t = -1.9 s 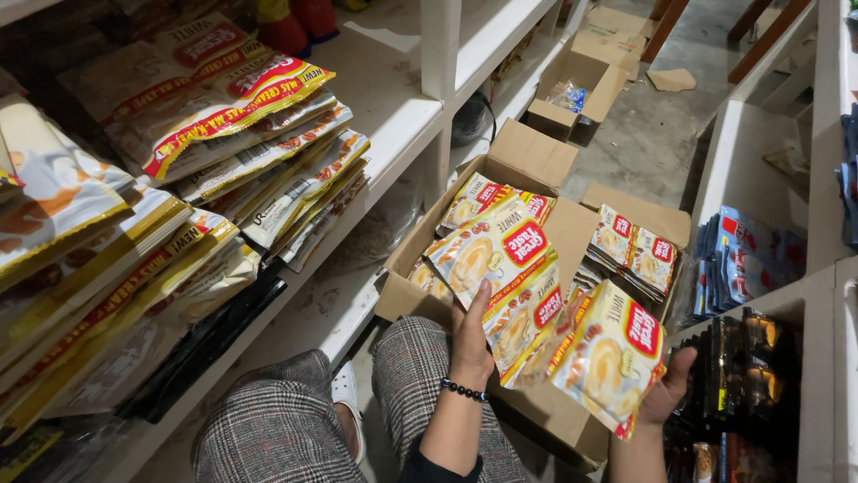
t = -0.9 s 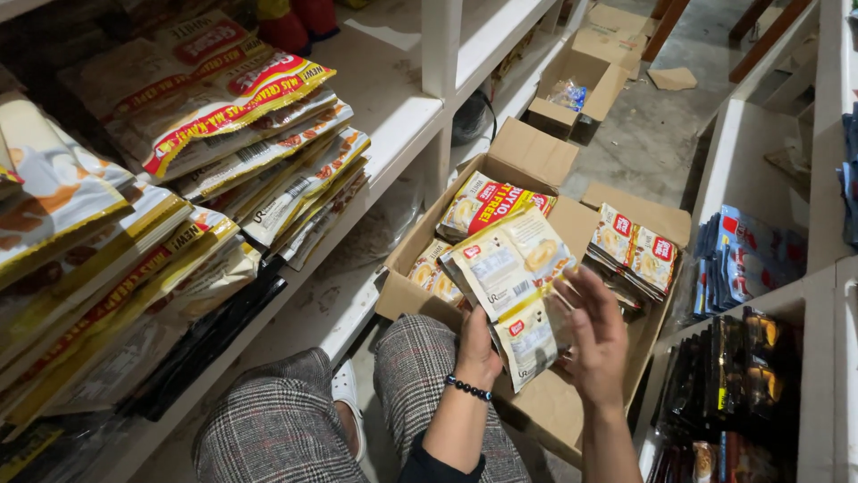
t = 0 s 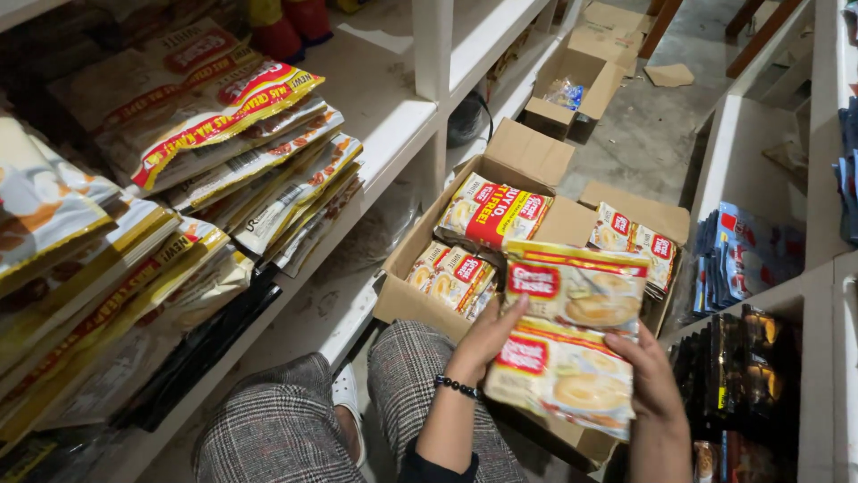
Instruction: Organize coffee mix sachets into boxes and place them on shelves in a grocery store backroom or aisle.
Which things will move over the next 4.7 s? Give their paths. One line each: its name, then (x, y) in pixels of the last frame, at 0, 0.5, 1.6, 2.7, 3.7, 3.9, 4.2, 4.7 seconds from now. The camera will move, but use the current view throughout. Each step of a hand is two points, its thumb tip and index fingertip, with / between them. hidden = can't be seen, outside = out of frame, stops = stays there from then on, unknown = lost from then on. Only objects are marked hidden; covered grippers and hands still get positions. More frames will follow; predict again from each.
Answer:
Great Taste White coffee sachet strip: (566, 335) (569, 334) (336, 25) (282, 46) (187, 92) stops
left hand: (522, 297)/(512, 290) (536, 306)/(524, 293) outside (200, 94)/(175, 47) (546, 351)/(542, 318) (567, 377)/(565, 362) (573, 405)/(567, 387) (586, 395)/(566, 353)
right hand: (610, 339)/(605, 310) (612, 321)/(590, 314) outside (224, 51)/(199, 9) (536, 337)/(539, 321) (555, 369)/(558, 352) (584, 375)/(588, 367) (599, 350)/(597, 354)

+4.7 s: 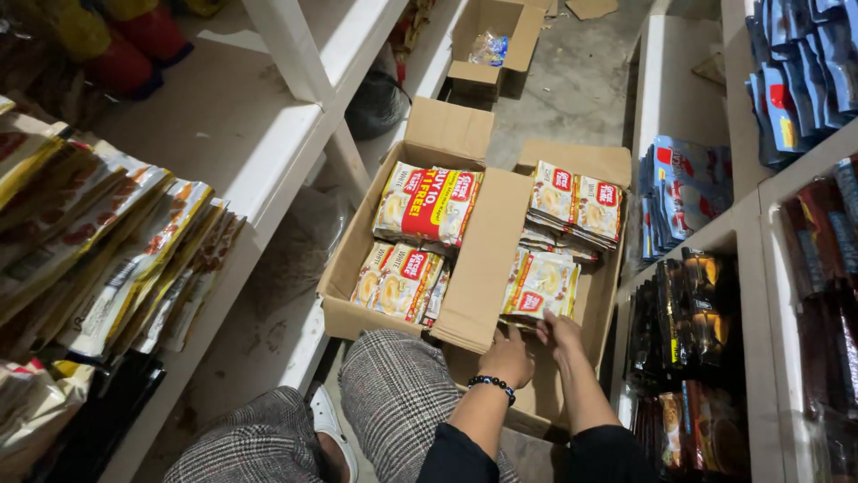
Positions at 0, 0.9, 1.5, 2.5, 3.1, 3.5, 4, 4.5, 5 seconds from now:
Great Taste White coffee sachet strip: (542, 287) (606, 307) (550, 287) (579, 333) (479, 307) (499, 315) (453, 291) (408, 294) (432, 314)
left hand: (531, 365)/(508, 326) (512, 325)/(466, 249) (504, 351)/(519, 338) (488, 339)/(473, 280) (446, 300)/(464, 282) (482, 343)/(484, 304) (440, 300)/(442, 279) (394, 292)/(394, 267) (364, 289)/(365, 266)
right hand: (547, 309)/(547, 314) (797, 289)/(736, 275) (631, 118)/(597, 125) (671, 253)/(643, 237) (534, 255)/(535, 241) (563, 259)/(552, 249) (526, 295)/(518, 280) (513, 361)/(509, 346) (589, 341)/(579, 321)

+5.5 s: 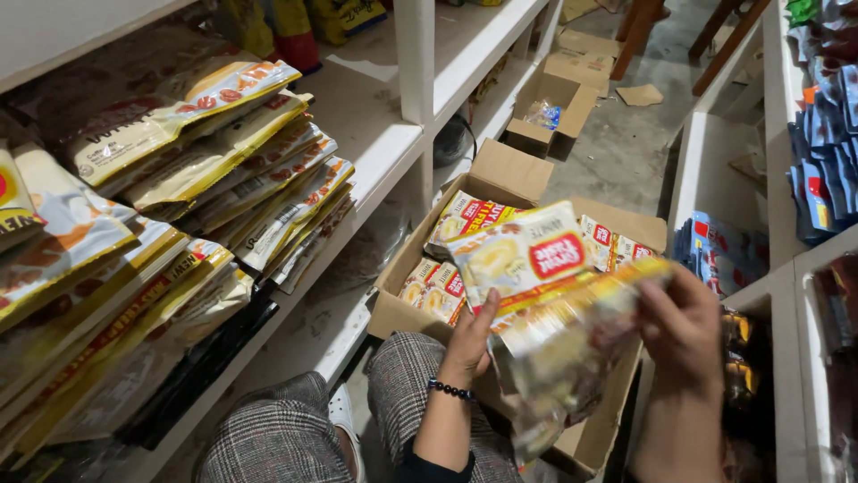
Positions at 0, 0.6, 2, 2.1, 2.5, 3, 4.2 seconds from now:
Great Taste White coffee sachet strip: (556, 309) (535, 305) (496, 279) (496, 279) (542, 292) (529, 312) (266, 41)
left hand: (492, 294)/(500, 278) (505, 301)/(515, 285) (465, 282)/(469, 267) (466, 283)/(470, 266) (517, 306)/(529, 290) (478, 305)/(458, 275) (238, 98)/(83, 13)
right hand: (648, 287)/(639, 266) (586, 239)/(594, 232) (539, 334)/(548, 295) (525, 340)/(541, 300) (543, 325)/(556, 302) (588, 320)/(568, 305) (348, 27)/(328, 49)

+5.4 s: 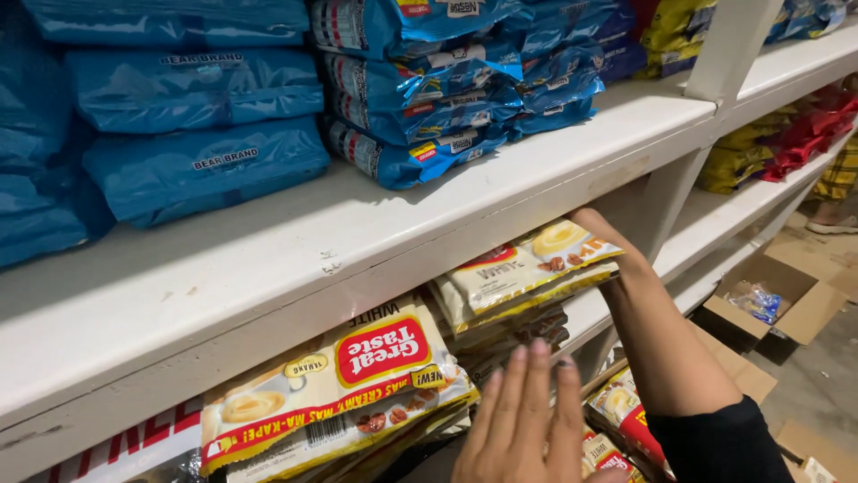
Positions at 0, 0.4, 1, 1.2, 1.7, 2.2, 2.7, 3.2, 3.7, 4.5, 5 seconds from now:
Great Taste White coffee sachet strip: (526, 268) (516, 276) (451, 211) stops
left hand: (623, 463)/(554, 360) (593, 426)/(523, 321) outside outside outside outside outside outside outside outside outside
right hand: (551, 207)/(535, 214) (529, 236)/(519, 225) (664, 408)/(639, 395) outside outside outside outside outside outside outside outside

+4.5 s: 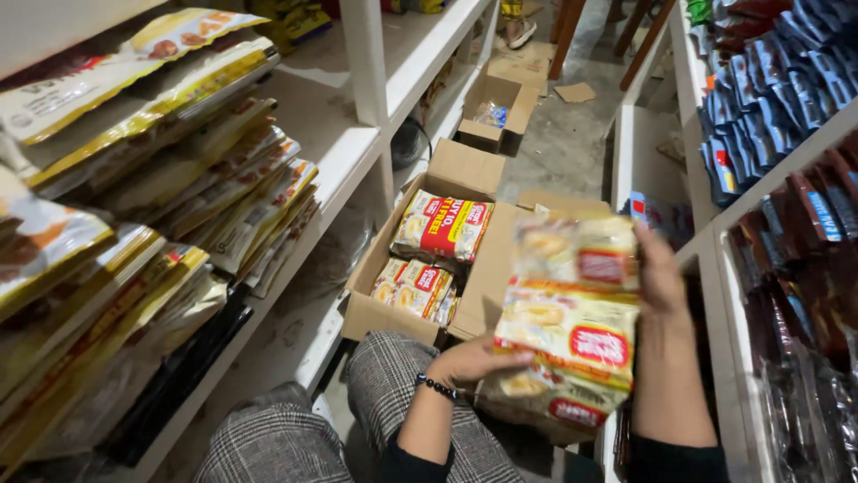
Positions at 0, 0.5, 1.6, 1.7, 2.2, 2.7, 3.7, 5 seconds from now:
Great Taste White coffee sachet strip: (567, 315) (537, 335) (531, 313) (528, 309) (541, 316) (545, 317) (462, 295) (515, 295)
left hand: (529, 363)/(541, 345) (475, 298)/(496, 304) (477, 302)/(496, 280) (485, 308)/(497, 286) (519, 330)/(522, 309) (520, 330)/(522, 309) (418, 281)/(413, 269) (454, 291)/(471, 283)
right hand: (644, 230)/(619, 231) (578, 307)/(573, 289) (569, 282)/(572, 267) (572, 282)/(574, 267) (589, 283)/(601, 268) (603, 271)/(596, 268) (560, 354)/(551, 344) (565, 258)/(561, 241)

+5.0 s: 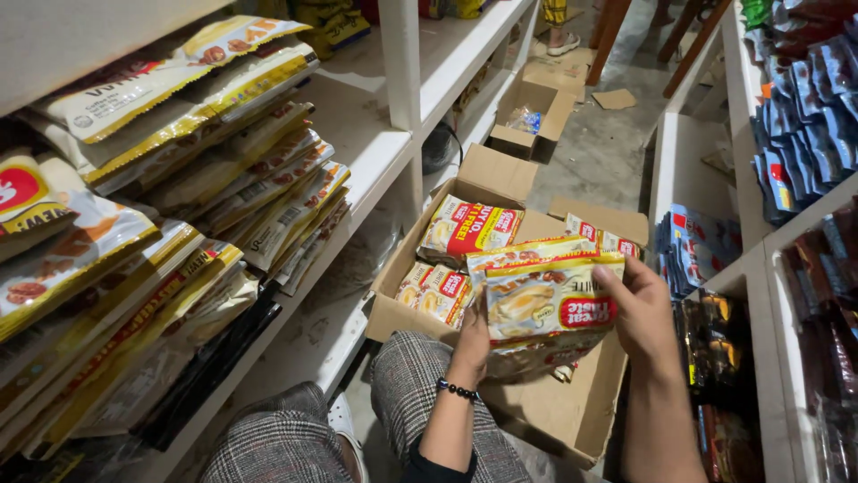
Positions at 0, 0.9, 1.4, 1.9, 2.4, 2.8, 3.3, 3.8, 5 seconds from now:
Great Taste White coffee sachet strip: (547, 302) (567, 331) (517, 294) (492, 297) (547, 330) (496, 288) (513, 277) (553, 329) (424, 172)
left hand: (483, 293)/(499, 286) (545, 334)/(547, 314) (505, 303)/(501, 282) (471, 289)/(462, 271) (482, 295)/(475, 278) (476, 302)/(474, 281) (455, 289)/(492, 275) (505, 302)/(491, 299) (376, 188)/(372, 202)
right hand: (602, 267)/(599, 249) (608, 300)/(605, 286) (585, 314)/(579, 295) (553, 385)/(547, 371) (647, 322)/(628, 307) (564, 297)/(548, 269) (484, 344)/(537, 287) (587, 341)/(573, 322) (480, 179)/(506, 154)

